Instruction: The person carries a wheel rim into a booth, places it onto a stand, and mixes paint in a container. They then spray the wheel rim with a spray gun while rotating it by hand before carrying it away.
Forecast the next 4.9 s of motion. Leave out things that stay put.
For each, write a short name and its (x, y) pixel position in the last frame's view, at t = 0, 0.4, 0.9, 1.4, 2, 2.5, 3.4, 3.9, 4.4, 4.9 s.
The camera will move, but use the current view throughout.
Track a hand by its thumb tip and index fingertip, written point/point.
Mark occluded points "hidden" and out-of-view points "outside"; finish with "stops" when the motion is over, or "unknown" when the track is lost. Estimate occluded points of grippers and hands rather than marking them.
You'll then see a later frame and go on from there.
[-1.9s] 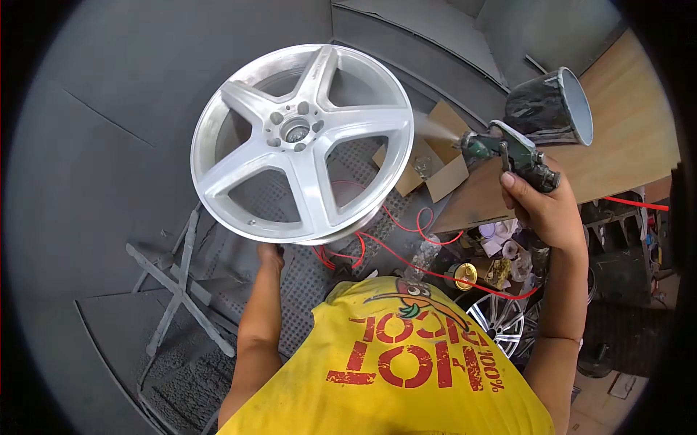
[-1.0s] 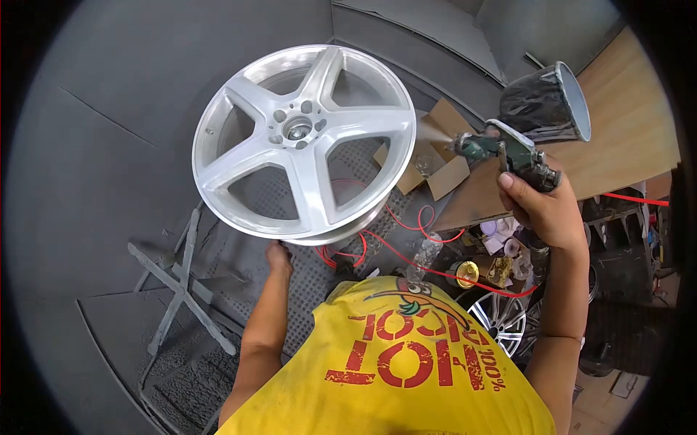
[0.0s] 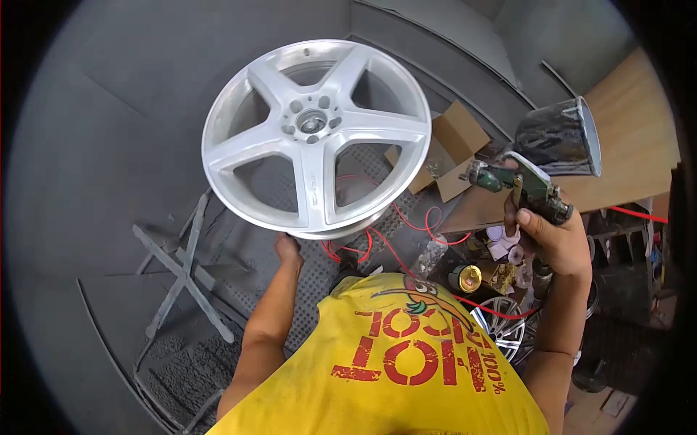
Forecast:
green spray gun with paint cup: (529, 178) (508, 180) (501, 185) (476, 226) (511, 191) (485, 232) (511, 197) (475, 229) (515, 197) (484, 247)
left hand: (282, 227)/(290, 232) (286, 223)/(300, 227) (288, 225)/(299, 230) (333, 235)/(343, 238) (345, 290)/(350, 292) (298, 233)/(298, 228) (290, 227)/(297, 220) (347, 240)/(348, 247) (305, 234)/(308, 229) (342, 230)/(343, 221)
right hand: (519, 210)/(515, 205) (500, 213)/(494, 198) (495, 229)/(487, 201) (481, 276)/(456, 224) (504, 230)/(503, 211) (493, 284)/(471, 229) (498, 240)/(499, 202) (471, 275)/(464, 227) (504, 235)/(508, 202) (484, 287)/(468, 242)

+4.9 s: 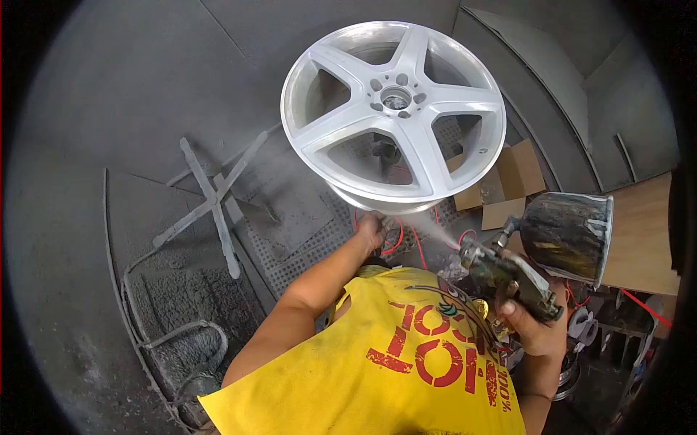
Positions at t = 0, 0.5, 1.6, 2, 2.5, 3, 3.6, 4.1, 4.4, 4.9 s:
green spray gun with paint cup: (518, 271) (573, 265) (566, 77) (503, 27) (463, 29) (445, 26) (437, 20) outside (457, 8) (440, 32)
left hand: (382, 214)/(386, 207) (376, 268)/(381, 272) (328, 209)/(330, 215) (306, 155)/(314, 155) (329, 187)/(337, 186) (357, 210)/(362, 214) (336, 196)/(340, 200) (323, 182)/(329, 179) (338, 193)/(346, 193) (362, 212)/(365, 213)
right hand: (506, 308)/(505, 262) (558, 279)/(555, 274) (555, 93)/(551, 109) (490, 39)/(496, 53) (450, 48)/(457, 58) (431, 51)/(435, 49) (431, 40)/(440, 48) (455, 7)/(466, 19) (448, 26)/(455, 35) (427, 53)/(431, 47)

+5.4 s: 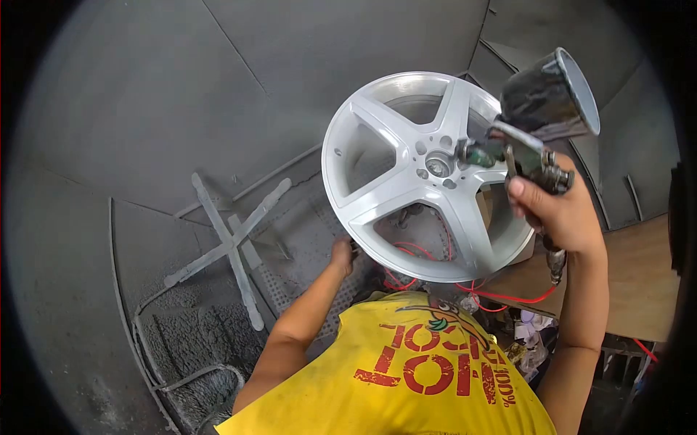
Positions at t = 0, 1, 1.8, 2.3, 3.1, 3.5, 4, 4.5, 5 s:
white five-spoke wheel rim: (437, 170) (435, 167) (433, 168) (434, 167) (431, 167) (428, 167) (430, 167) (433, 167) (461, 172)
green spray gun with paint cup: (521, 151) (508, 136) (515, 122) (513, 120) (492, 172) (529, 122) (504, 166) (528, 173) (614, 211)
left hand: (351, 235)/(359, 234) (393, 288)/(399, 291) (344, 232)/(350, 234) (369, 253)/(373, 253) (392, 272)/(394, 269) (360, 248)/(366, 247) (364, 254)/(372, 249) (374, 266)/(377, 266) (343, 173)/(344, 170)
right hand: (509, 183)/(515, 185) (495, 160)/(499, 161) (504, 151)/(510, 159) (498, 142)/(502, 150) (483, 212)/(477, 170) (515, 147)/(518, 153) (492, 195)/(487, 164) (519, 198)/(516, 198) (597, 220)/(597, 234)

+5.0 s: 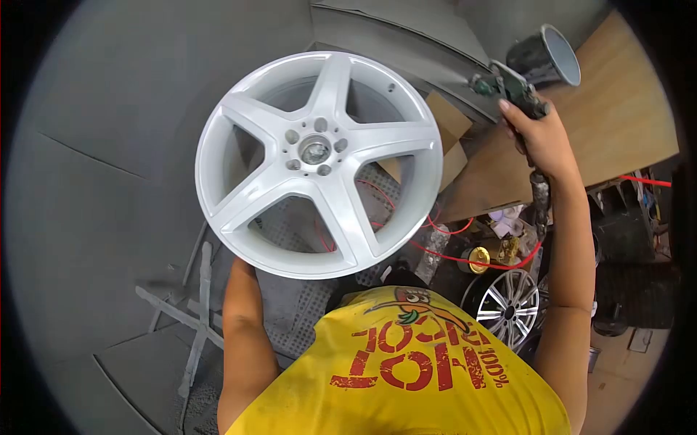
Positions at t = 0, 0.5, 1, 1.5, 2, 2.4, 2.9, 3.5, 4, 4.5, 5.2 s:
white five-spoke wheel rim: (316, 157) (308, 157) (313, 148) (329, 140) (345, 132) (344, 133) (341, 133) (335, 136) (333, 136) (337, 137) (330, 141)
green spray gun with paint cup: (516, 85) (564, 196) (554, 207) (552, 220) (558, 224) (555, 163) (562, 134) (555, 81) (564, 101) (558, 71) (560, 75)
left hand: (245, 207)/(245, 204) (320, 258)/(322, 251) (418, 289)/(420, 283) (394, 253)/(394, 250) (376, 251)/(374, 243) (378, 253)/(374, 245) (351, 251)/(353, 240) (355, 243)/(359, 237) (303, 237)/(308, 231) (336, 253)/(346, 249) (295, 252)/(303, 243)
right hand: (501, 104)/(510, 118) (559, 216)/(557, 214) (556, 233)/(544, 209) (561, 245)/(542, 221) (568, 254)/(544, 223) (564, 208)/(542, 171) (571, 167)/(555, 142) (552, 107)/(554, 111) (566, 125)/(566, 129) (553, 94)/(555, 101) (554, 96)/(554, 102)

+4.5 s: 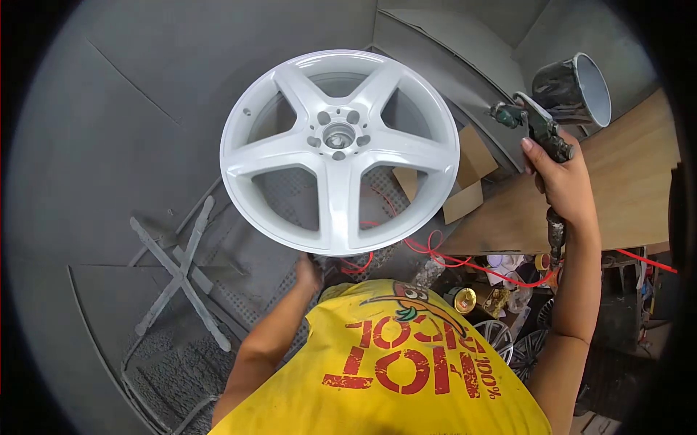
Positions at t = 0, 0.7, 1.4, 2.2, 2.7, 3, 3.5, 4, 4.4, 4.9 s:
green spray gun with paint cup: (538, 119) (538, 123) (537, 127) (527, 149) (540, 139) (517, 216) (442, 170) (543, 170) (504, 257) (547, 221)
left hand: (307, 246)/(317, 246) (274, 234)/(284, 229) (270, 231)/(277, 227) (298, 240)/(304, 238) (269, 200)/(274, 195) (273, 211)/(275, 206) (344, 256)/(349, 255) (274, 226)/(281, 222) (367, 254)/(370, 255) (352, 253)/(356, 250)
right hand: (524, 142)/(528, 151) (523, 144)/(526, 152) (523, 150)/(526, 158) (518, 176)/(518, 173) (524, 165)/(525, 164) (511, 252)/(506, 225) (432, 210)/(428, 172) (531, 194)/(531, 185) (499, 292)/(491, 257) (538, 262)/(537, 234)

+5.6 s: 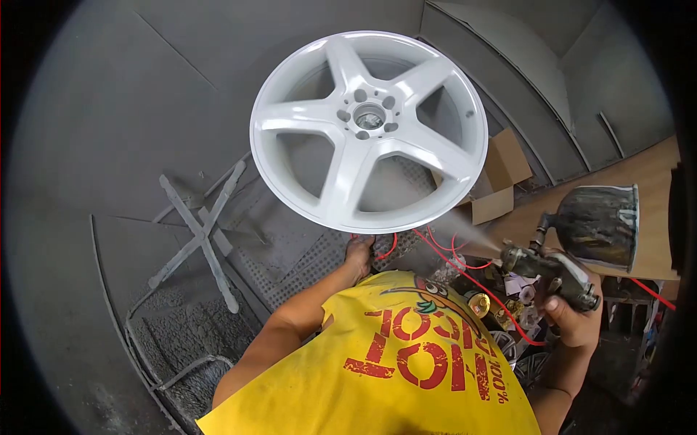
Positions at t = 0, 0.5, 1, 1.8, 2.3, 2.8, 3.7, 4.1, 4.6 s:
green spray gun with paint cup: (555, 266) (547, 257) (508, 200) (484, 266) (479, 239) (462, 250) (310, 378) (224, 429) (199, 427)
left hand: (374, 236)/(377, 234) (371, 238)/(373, 237) (373, 242)/(375, 238) (303, 265)/(303, 264) (381, 287)/(382, 285) (389, 374)/(384, 373) outside (434, 425)/(436, 424) (461, 382)/(462, 378)
right hand: (550, 301)/(548, 255) (535, 286)/(536, 262) (481, 238)/(493, 206) (462, 266)/(467, 262) (464, 250)/(465, 245) (456, 269)/(453, 261) (323, 391)/(322, 382) outside outside

